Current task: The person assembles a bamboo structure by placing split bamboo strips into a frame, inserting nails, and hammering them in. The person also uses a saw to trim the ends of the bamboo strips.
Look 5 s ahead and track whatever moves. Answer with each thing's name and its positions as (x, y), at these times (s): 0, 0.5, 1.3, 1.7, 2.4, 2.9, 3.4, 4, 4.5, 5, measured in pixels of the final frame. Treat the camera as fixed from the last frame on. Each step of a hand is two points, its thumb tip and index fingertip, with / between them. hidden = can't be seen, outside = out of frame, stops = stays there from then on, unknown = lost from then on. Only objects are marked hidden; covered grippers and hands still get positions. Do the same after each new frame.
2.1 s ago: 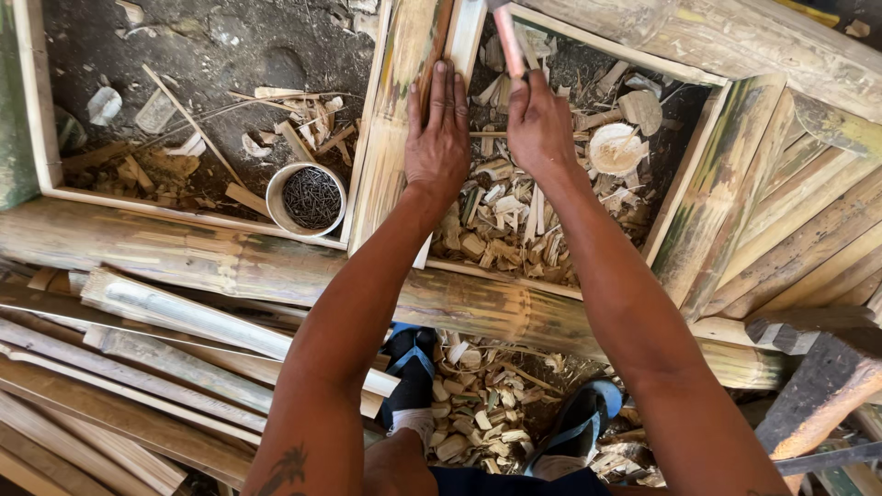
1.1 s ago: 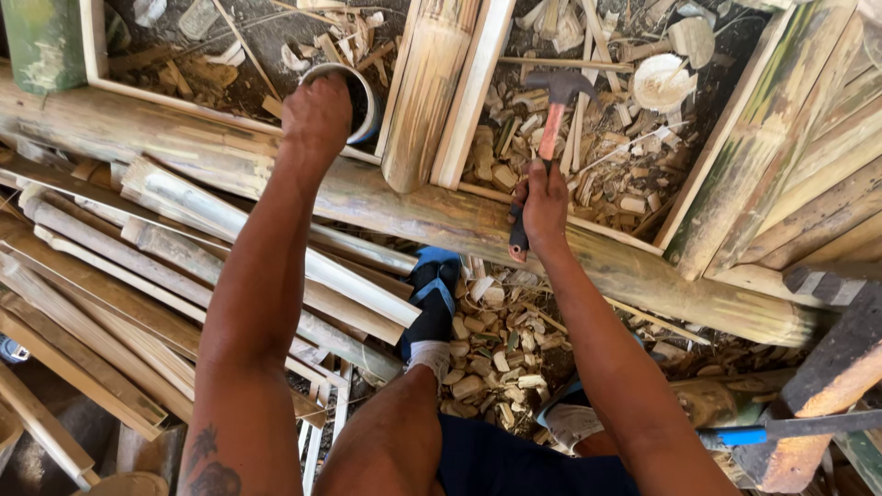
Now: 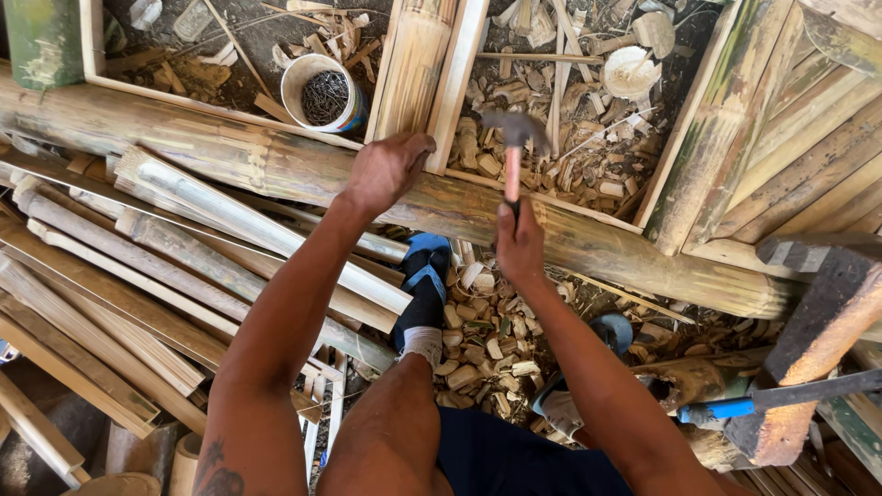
claw hammer with orange and black handle: (513, 186) (478, 217) (485, 221) (473, 216) (460, 207) (457, 206) (483, 181) (487, 178) (494, 175) (509, 95)
left hand: (421, 147)/(429, 149) (426, 177)/(432, 166) (432, 137)/(388, 49) (432, 135)/(387, 51) (430, 134)/(385, 50) (428, 135)/(381, 52) (396, 111)/(369, 65) (310, 96)/(302, 98) (337, 42)/(339, 48) (452, 17)/(448, 16)
right hand: (506, 207)/(501, 215) (481, 243)/(484, 237) (485, 237)/(472, 246) (465, 239)/(473, 233) (466, 245)/(473, 238) (468, 240)/(477, 241) (481, 203)/(484, 208) (483, 198)/(482, 215) (489, 189)/(486, 206) (509, 122)/(508, 132)

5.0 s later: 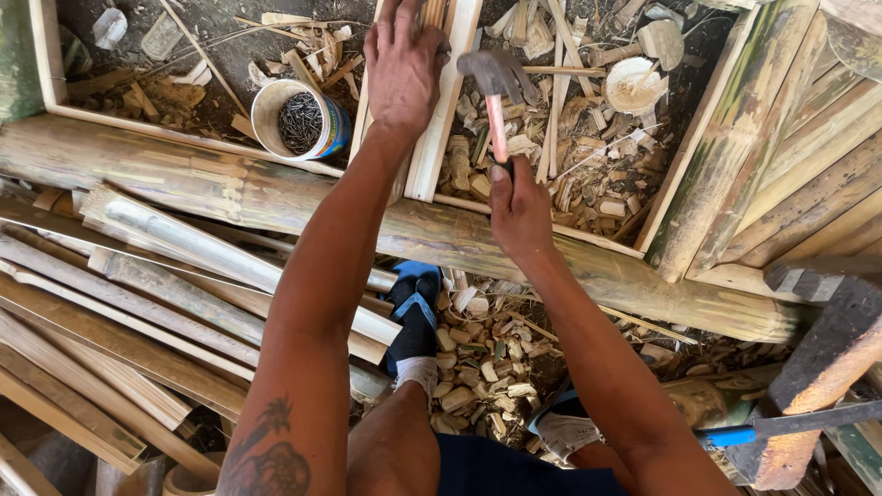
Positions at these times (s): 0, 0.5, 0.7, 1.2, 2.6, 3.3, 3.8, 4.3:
claw hammer with orange and black handle: (499, 141) (496, 125) (510, 119) (477, 119) (500, 300) hidden hidden (453, 289)
pale split bamboo strip: (131, 303) (131, 303) (131, 303) (131, 303) (131, 303) (154, 327) (180, 304) (302, 197)
left hand: (440, 53)/(435, 53) (439, 62)/(432, 61) (444, 83)/(433, 26) (448, 108)/(397, 10) (348, 280)/(344, 253) (204, 412)/(194, 399) (223, 394)/(203, 380) (368, 271)/(383, 208)
right hand: (498, 171)/(498, 177) (491, 149)/(495, 149) (503, 156)/(499, 157) (479, 155)/(487, 153) (504, 336)/(516, 319) (373, 389)/(373, 378) (427, 364)/(426, 353) (568, 246)/(559, 220)

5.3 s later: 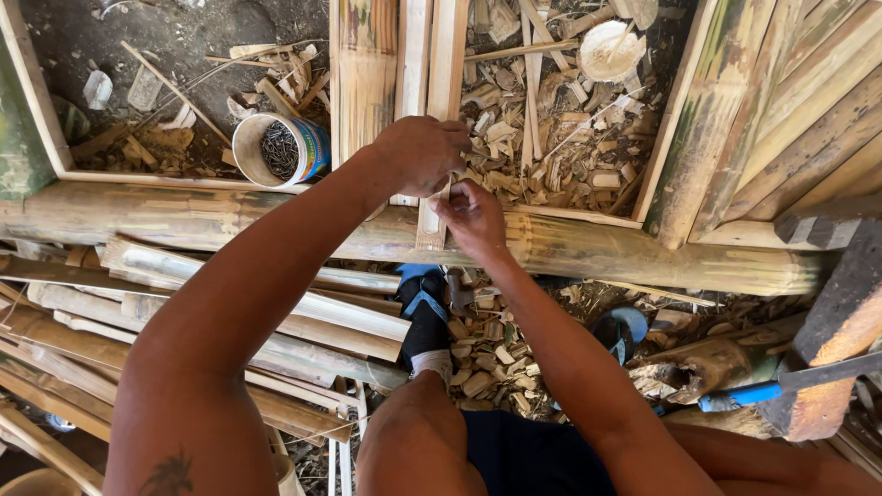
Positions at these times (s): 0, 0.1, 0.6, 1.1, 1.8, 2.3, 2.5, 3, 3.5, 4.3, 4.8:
hand saw with blue handle: (799, 379) (799, 379) (799, 379) (799, 379) (862, 352) (868, 336) (859, 298) (854, 280) outside outside (866, 326)
pale split bamboo strip: (444, 96) (445, 95) (450, 87) (461, 82) (813, 244) (812, 272) (806, 275) (856, 290) (834, 341) (879, 332) (753, 327)
left hand: (441, 186)/(459, 173) (437, 201)/(454, 176) (438, 205)/(462, 176) (443, 204)/(453, 177) (838, 289)/(813, 257) (835, 304)/(813, 276) (823, 309)/(806, 280) (831, 313)/(864, 273) (765, 342)/(759, 320) (765, 335)/(773, 321) (686, 318)/(674, 304)
right hand: (432, 203)/(440, 201) (444, 202)/(448, 196) (489, 169)/(484, 164) (576, 144)/(572, 141) (816, 356)/(841, 375) (806, 361)/(820, 361) (796, 364)/(833, 358) (783, 350)/(807, 345) (836, 354)/(859, 357) (851, 350)/(861, 353) (812, 358)/(826, 367)

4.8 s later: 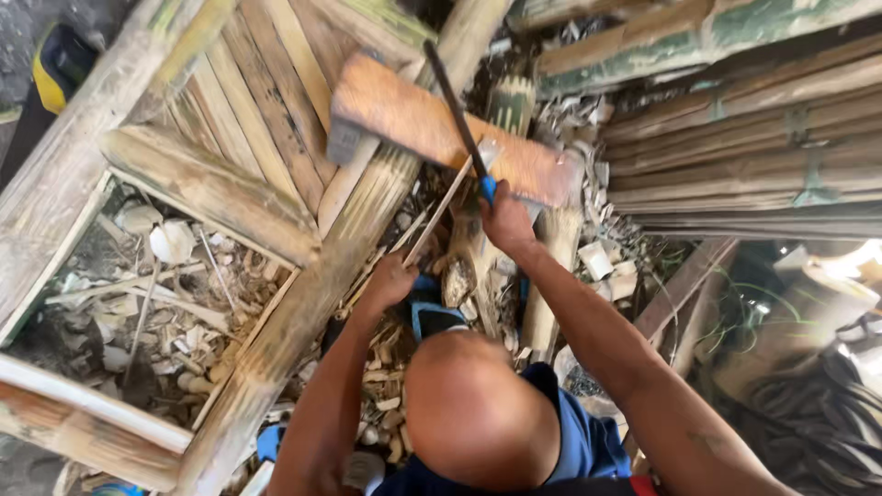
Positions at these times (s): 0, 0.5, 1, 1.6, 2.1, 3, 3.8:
claw hammer with orange and black handle: hidden hidden hidden (277, 431) (277, 431) (277, 431) (241, 466)
hand saw with blue handle: (462, 124) (441, 125) (467, 176) stops
pale split bamboo strip: (441, 207) (424, 213) (252, 289) (44, 448) (52, 437) (69, 439) (69, 439)
left hand: (411, 260)/(403, 254) (410, 267)/(409, 250) (248, 300)/(257, 257) outside outside outside outside
right hand: (476, 184)/(491, 173) (467, 204)/(482, 196) (381, 238)/(378, 217) (108, 475)/(117, 454) (107, 467)/(118, 441) (188, 468)/(192, 452) outside/(224, 486)

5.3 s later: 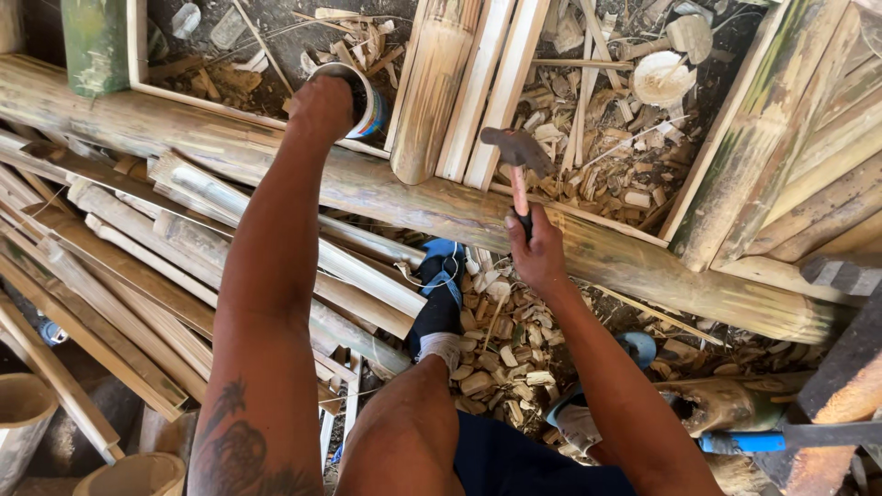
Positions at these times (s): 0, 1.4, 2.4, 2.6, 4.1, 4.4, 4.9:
claw hammer with orange and black handle: (520, 193) (537, 219) (519, 249) (517, 247) (514, 225) (514, 200) (505, 184)
pale split bamboo strip: (507, 90) (519, 85) stops
left hand: (338, 109)/(332, 99) (477, 186)/(483, 179) (514, 150)/(536, 103) (514, 150)/(535, 103) (505, 139)/(529, 97) (448, 96)/(452, 77) (334, 90)/(336, 98)
right hand: (509, 217)/(518, 217) (529, 245)/(534, 238) (521, 247)/(507, 255) (521, 245)/(505, 253) (506, 250)/(517, 239) (505, 225)/(510, 218) (494, 193)/(494, 208)

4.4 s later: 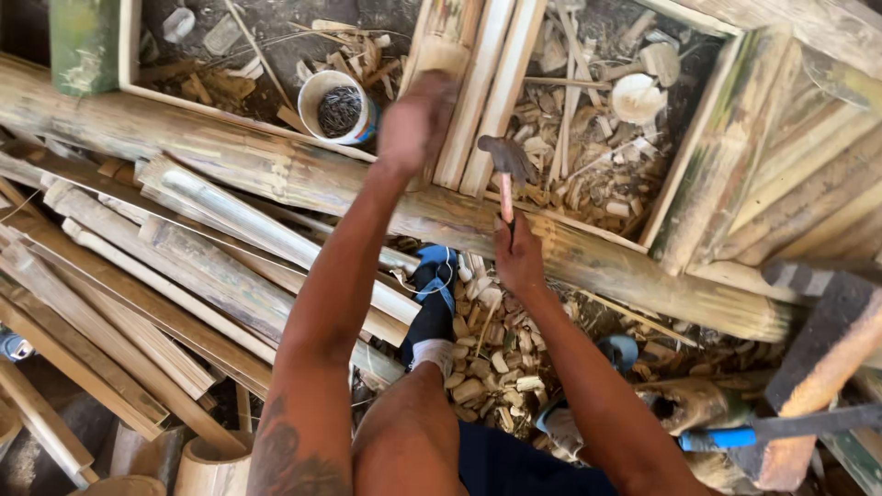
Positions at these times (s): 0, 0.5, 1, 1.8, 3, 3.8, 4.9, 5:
claw hammer with orange and black handle: (506, 200) (499, 179) (552, 111) outside outside outside (688, 306) (688, 306)
pale split bamboo strip: (503, 94) (503, 94) (503, 94) (503, 92) (514, 44) (524, 38) (482, 151) (482, 151)
left hand: (447, 97)/(451, 79) (329, 90)/(330, 98) outside outside (538, 35)/outside (538, 32)/outside (305, 346)/(305, 331) (276, 374)/(277, 361)
right hand: (500, 222)/(503, 216) (489, 192)/(488, 206) (540, 146)/(532, 156) (600, 11)/(601, 16) outside (617, 14)/(615, 16) (425, 312)/(415, 301) (418, 319)/(408, 306)

